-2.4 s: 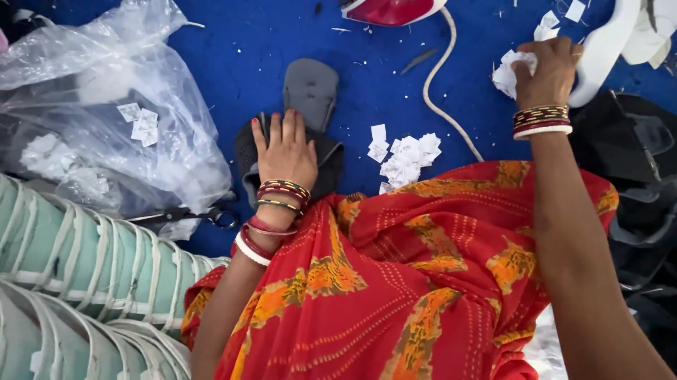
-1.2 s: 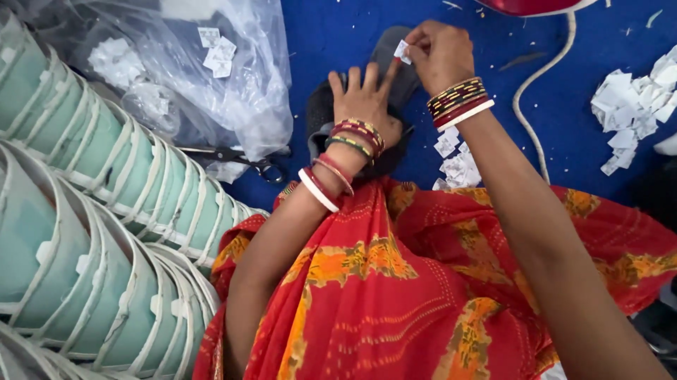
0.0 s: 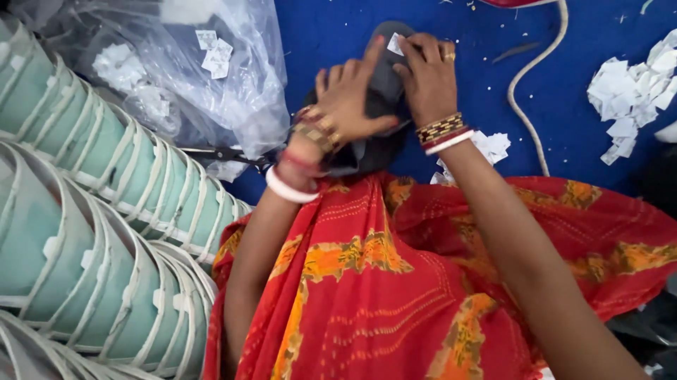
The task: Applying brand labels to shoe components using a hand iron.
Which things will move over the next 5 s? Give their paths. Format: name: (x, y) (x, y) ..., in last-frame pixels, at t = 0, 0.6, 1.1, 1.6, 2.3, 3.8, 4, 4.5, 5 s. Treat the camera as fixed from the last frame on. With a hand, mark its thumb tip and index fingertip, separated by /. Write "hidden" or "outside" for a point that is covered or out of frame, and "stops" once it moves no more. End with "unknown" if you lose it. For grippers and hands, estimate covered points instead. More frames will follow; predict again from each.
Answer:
red and white electric iron: (518, 3) (518, 3) outside (442, 27) (421, 19) outside outside outside outside
black shoe upper with grey tongue: (370, 111) (369, 108) (365, 107) (361, 111) (355, 105) (359, 107) (364, 105) (404, 123) hidden
left hand: (383, 123)/(371, 45) (401, 116)/(395, 50) (398, 110)/(390, 48) (394, 116)/(387, 52) (387, 109)/(376, 65) (399, 114)/(372, 84) (395, 132)/(377, 84) (399, 66)/(397, 34) outside
right hand: (402, 65)/(400, 40) (402, 71)/(404, 41) outside (402, 38)/(443, 5) (380, 36)/(418, 2) outside outside (452, 130)/(462, 103) (675, 202)/outside

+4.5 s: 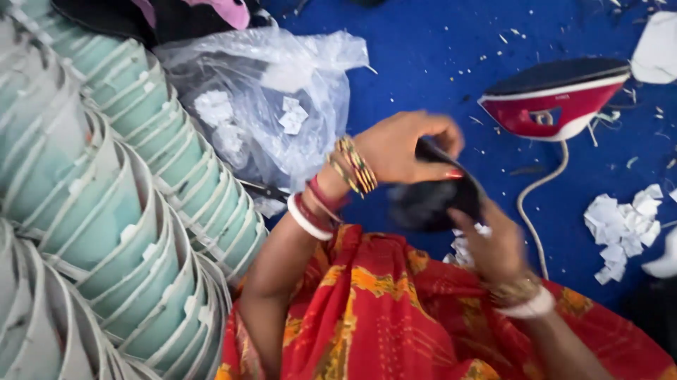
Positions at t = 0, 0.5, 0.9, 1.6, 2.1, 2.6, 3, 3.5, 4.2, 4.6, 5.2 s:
red and white electric iron: (552, 100) (552, 100) (552, 100) (552, 100) (552, 100) (552, 100) (552, 100) (552, 100) (552, 100) (520, 127) (464, 145)
black shoe upper with grey tongue: hidden outside (371, 53) (377, 206) (404, 190) (404, 189) (402, 190) (398, 191) stops
small white label: hidden hidden hidden hidden hidden hidden (471, 216) (431, 167) (428, 155) stops
left hand: (444, 153)/(445, 132) outside (336, 95)/(349, 101) (391, 146)/(392, 131) (418, 195)/(423, 167) (418, 192)/(419, 168) (416, 192)/(419, 168) (413, 193)/(415, 169) (417, 196)/(420, 157) (417, 197)/(421, 156) (415, 200)/(417, 161)
right hand: (472, 210)/(481, 191) (652, 320)/(663, 308) (443, 197)/(457, 171) (423, 228)/(399, 197) (469, 215)/(470, 208) (465, 223)/(473, 215) (469, 217)/(477, 212) (436, 164)/(439, 160) (442, 155)/(455, 150) (542, 117)/(562, 110) (424, 147)/(459, 137)

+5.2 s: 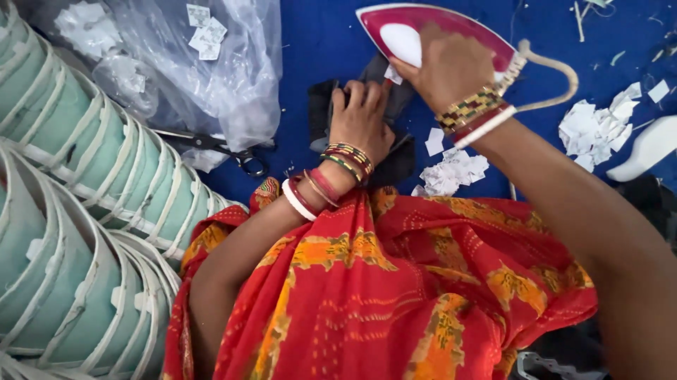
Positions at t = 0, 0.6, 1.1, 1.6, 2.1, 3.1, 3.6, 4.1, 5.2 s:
red and white electric iron: (434, 44) (415, 42) (421, 60) (420, 53) outside outside stops
black shoe upper with grey tongue: hidden hidden hidden hidden hidden hidden hidden outside (342, 123)
left hand: (385, 128)/(383, 79) (389, 122)/(379, 103) (390, 121)/(379, 102) (389, 118)/(378, 106) (400, 128)/(384, 91) (343, 105)/(355, 64) (333, 89)/(343, 54) (286, 61)/(274, 22) (372, 118)/(370, 88)
right hand: (390, 59)/(431, 41) (375, 58)/(409, 33) (387, 75)/(421, 49) (380, 68)/(418, 43) outside (596, 172)/(596, 156) outside outside (385, 89)/(370, 59)

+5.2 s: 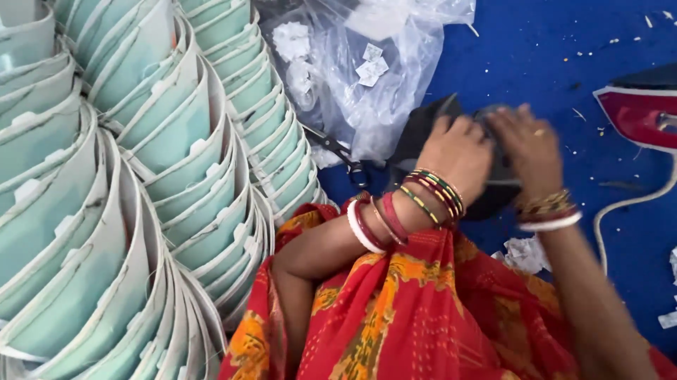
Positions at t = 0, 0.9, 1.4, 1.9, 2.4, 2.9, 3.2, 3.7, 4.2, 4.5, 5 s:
red and white electric iron: (645, 111) (645, 111) (645, 111) (645, 111) (645, 111) (645, 111) (645, 111) (645, 111) (645, 111) (645, 111) (582, 120)
black shoe upper with grey tongue: (455, 158) (485, 161) (484, 162) (479, 157) (481, 155) (476, 155) (480, 156) (469, 157) (463, 156) stops
small white label: hidden hidden hidden hidden hidden hidden (342, 69) (520, 123) stops
left hand: (494, 163)/(502, 138) (482, 176)/(505, 139) (479, 179)/(501, 142) (476, 175)/(493, 139) (478, 175)/(497, 138) (474, 176)/(494, 138) (477, 176)/(493, 144) (483, 170)/(505, 131) (483, 161)/(509, 117) stops
right hand: (502, 145)/(499, 116) (317, 77)/(323, 62) (332, 81)/(335, 78) (334, 79)/(339, 74) (332, 82)/(333, 64) (322, 77)/(321, 69) (357, 75)/(356, 68) (526, 128)/(526, 125) (527, 124)/(540, 120) (637, 150)/outside (562, 106)/(600, 101)

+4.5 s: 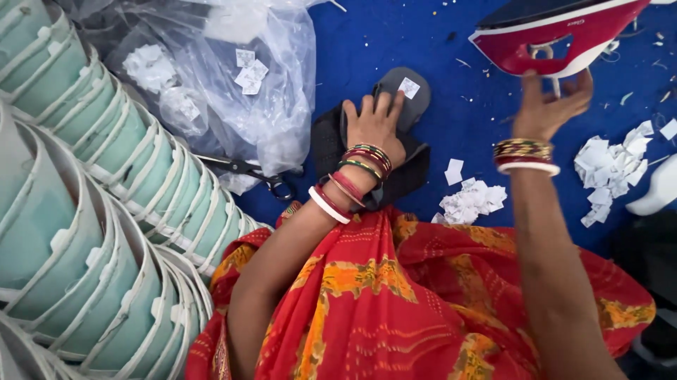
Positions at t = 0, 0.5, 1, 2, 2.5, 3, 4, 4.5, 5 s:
red and white electric iron: (555, 34) (464, 69) (434, 34) (435, 67) (426, 67) (496, 1) (549, 43) stops
left hand: (398, 136)/(400, 87) (393, 136)/(400, 87) (398, 140)/(398, 105) (397, 136)/(389, 111) (398, 135)/(390, 113) (417, 141)/(389, 104) (378, 126)/(387, 91) (362, 130)/(372, 106) (348, 128)/(358, 107)
right hand: (526, 75)/(575, 64) (437, 64)/(470, 47) (401, 40)/(431, 23) (396, 82)/(427, 59) (389, 73)/(420, 51) outside unknown

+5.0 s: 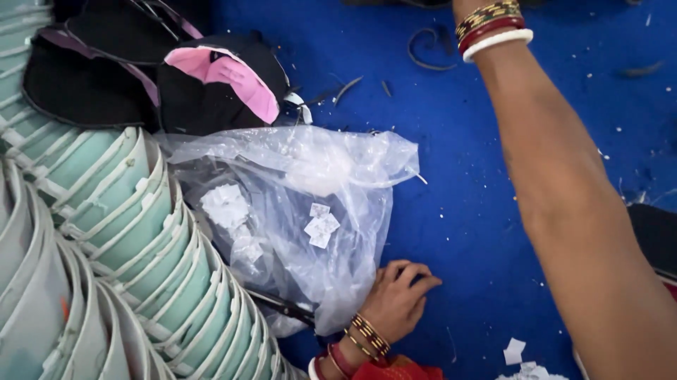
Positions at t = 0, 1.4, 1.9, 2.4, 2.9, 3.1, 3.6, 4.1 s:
black shoe upper with grey tongue: hidden (493, 221) (523, 339) (447, 340) (448, 350) (454, 353) (454, 353) (433, 337)
stack of black shoe uppers: hidden (391, 134) (525, 287) stops
small white label: hidden hidden hidden hidden hidden hidden outside (522, 348)
left hand: (421, 300)/(437, 282) (386, 180)/(436, 156) (409, 281)/(424, 265) outside (465, 357)/(483, 330) (475, 363)/(492, 335) (477, 366)/(491, 337) (457, 359)/(469, 324)
right hand: (481, 12)/(480, 3) (504, 337)/(546, 312) outside outside/(475, 347) outside outside outside (532, 348)/(531, 334)

